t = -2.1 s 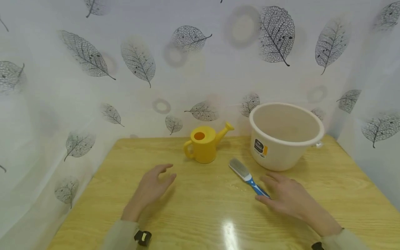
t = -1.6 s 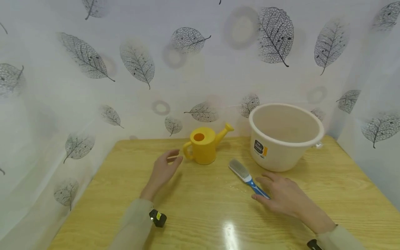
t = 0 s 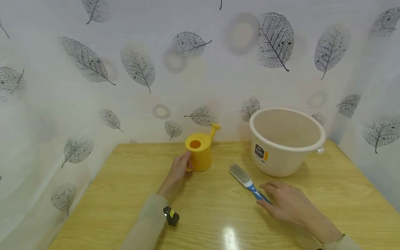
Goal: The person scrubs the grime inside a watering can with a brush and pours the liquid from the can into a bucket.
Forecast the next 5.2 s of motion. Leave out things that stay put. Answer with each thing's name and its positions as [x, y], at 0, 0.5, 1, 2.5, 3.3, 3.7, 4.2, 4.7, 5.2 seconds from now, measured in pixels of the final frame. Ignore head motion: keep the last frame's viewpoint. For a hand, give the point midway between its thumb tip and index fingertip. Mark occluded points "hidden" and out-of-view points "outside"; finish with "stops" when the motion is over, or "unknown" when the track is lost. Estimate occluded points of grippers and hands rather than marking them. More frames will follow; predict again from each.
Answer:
yellow watering can: [199, 152] [199, 153] [195, 154] [203, 173] [203, 175] [203, 177] [202, 174] [199, 173] [203, 174]
blue and white scrub brush: [249, 185] [249, 185] [249, 185] [251, 186] [251, 186] [252, 181] [254, 178] [251, 186] [252, 185]
left hand: [189, 158] [189, 158] [185, 160] [189, 185] stops
right hand: [259, 195] [258, 195] [259, 195] [256, 200] [261, 200] [264, 191] [267, 189] [261, 195] [262, 194]

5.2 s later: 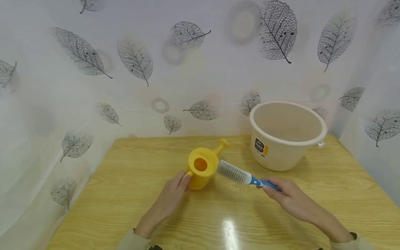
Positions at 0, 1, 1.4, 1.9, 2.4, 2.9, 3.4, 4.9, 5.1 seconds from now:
blue and white scrub brush: [251, 179] [239, 173] [238, 172] [236, 171] [233, 169] [228, 165] [222, 165] [217, 166] [218, 167]
left hand: [189, 181] [194, 182] [195, 184] [198, 186] [198, 187] [198, 187] [200, 188] stops
right hand: [261, 188] [251, 184] [249, 178] [248, 177] [246, 172] [241, 167] [233, 168] stops

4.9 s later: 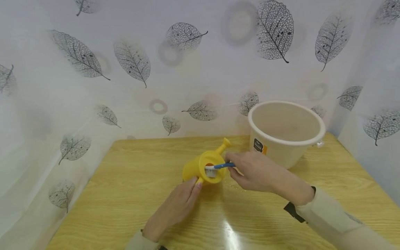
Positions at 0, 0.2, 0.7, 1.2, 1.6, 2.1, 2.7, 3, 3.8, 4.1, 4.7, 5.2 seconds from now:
right hand: [230, 169] [232, 169] [237, 169] [234, 170] [229, 174] [235, 175] [231, 173] [233, 171] [228, 172] [232, 170] [229, 174] [233, 171]

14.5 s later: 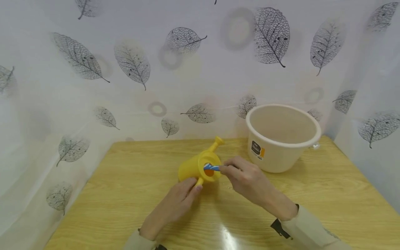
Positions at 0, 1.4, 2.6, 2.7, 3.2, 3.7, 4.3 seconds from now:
blue and white scrub brush: [208, 167] [210, 169] [210, 173] stops

